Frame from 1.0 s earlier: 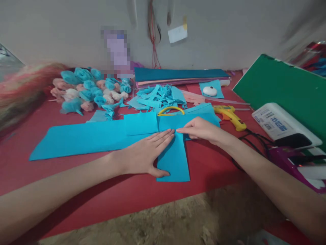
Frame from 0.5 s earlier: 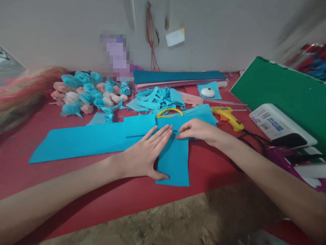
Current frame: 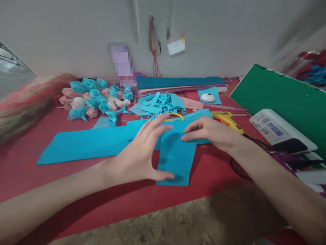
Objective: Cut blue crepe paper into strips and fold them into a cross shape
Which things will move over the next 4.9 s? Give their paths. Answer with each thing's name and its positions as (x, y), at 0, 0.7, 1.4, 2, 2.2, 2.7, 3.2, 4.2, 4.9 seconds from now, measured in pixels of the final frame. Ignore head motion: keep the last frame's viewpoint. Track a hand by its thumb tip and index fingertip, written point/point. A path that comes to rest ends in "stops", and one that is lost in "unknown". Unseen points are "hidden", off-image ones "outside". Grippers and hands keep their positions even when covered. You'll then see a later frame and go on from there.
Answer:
folded blue crepe paper piece: (176, 158) (155, 155) (153, 148) (167, 160) (167, 169) (177, 154) (176, 144) (162, 131) (162, 158)
left hand: (174, 173)/(174, 127) (159, 131)/(153, 133) (151, 125)/(144, 130) (136, 138)/(139, 129) (144, 141)/(150, 149) (114, 123)/(134, 132) (136, 127)/(138, 143) (141, 130)/(142, 138) (133, 145)/(146, 158)
right hand: (180, 141)/(183, 139) (185, 109)/(180, 120) (159, 118)/(169, 130) (155, 123)/(155, 129) (149, 133)/(149, 140) (170, 110)/(172, 121) (170, 106)/(172, 116) (170, 124)/(162, 118) (180, 137)/(179, 149)

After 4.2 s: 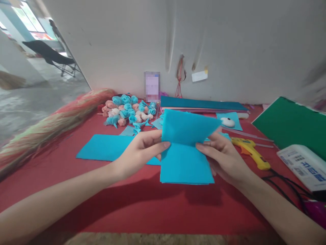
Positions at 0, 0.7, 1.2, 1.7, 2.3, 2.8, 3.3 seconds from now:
folded blue crepe paper piece: (187, 150) (186, 175) (184, 188) (178, 190) (169, 216) (177, 198) (178, 206)
left hand: (170, 146)/(171, 153) (162, 157)/(174, 172) (163, 175)/(168, 197) (174, 173)/(161, 191) (170, 193)/(162, 214) (160, 194)/(155, 212) (174, 199)/(176, 218)
right hand: (195, 145)/(186, 137) (202, 158)/(203, 170) (204, 168)/(207, 194) (205, 174)/(203, 198) (194, 193)/(206, 224) (180, 174)/(181, 182) (179, 184)/(178, 193)

